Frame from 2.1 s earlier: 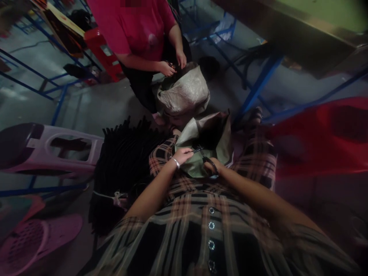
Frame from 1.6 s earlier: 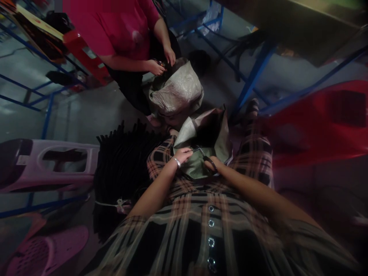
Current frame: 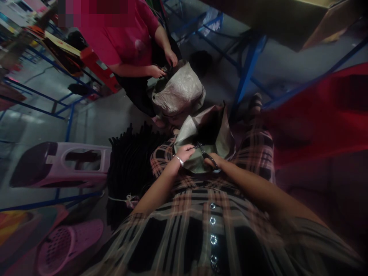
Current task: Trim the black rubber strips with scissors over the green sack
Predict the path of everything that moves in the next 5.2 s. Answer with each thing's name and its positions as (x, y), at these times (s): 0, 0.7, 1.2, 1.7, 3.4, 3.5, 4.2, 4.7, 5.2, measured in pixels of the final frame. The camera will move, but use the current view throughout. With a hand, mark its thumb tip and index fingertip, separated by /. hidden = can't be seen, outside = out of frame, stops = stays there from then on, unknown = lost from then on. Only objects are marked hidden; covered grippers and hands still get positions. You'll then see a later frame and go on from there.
left hand: (196, 150)/(196, 149) (189, 153)/(189, 152) (189, 152)/(189, 152) (189, 153)/(188, 152) (191, 153)/(190, 152) (190, 153)/(190, 152) (189, 152)/(189, 152) (191, 152)/(191, 151) (193, 153)/(192, 152)

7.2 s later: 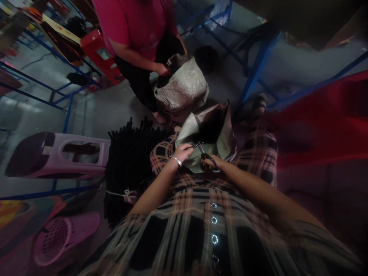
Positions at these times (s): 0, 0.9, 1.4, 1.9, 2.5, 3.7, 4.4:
black-handled scissors: (205, 156) (205, 156) (205, 156) (207, 154) (211, 150) (222, 145) (223, 149)
long black rubber strip: (194, 146) (195, 147) (195, 146) (195, 146) (199, 148) (185, 156) (148, 158)
left hand: (194, 149)/(193, 148) (196, 149)/(195, 149) (196, 149)/(195, 150) (196, 150)/(195, 150) (197, 152)/(198, 152) (165, 173)/(166, 170) (90, 190)/(92, 184)

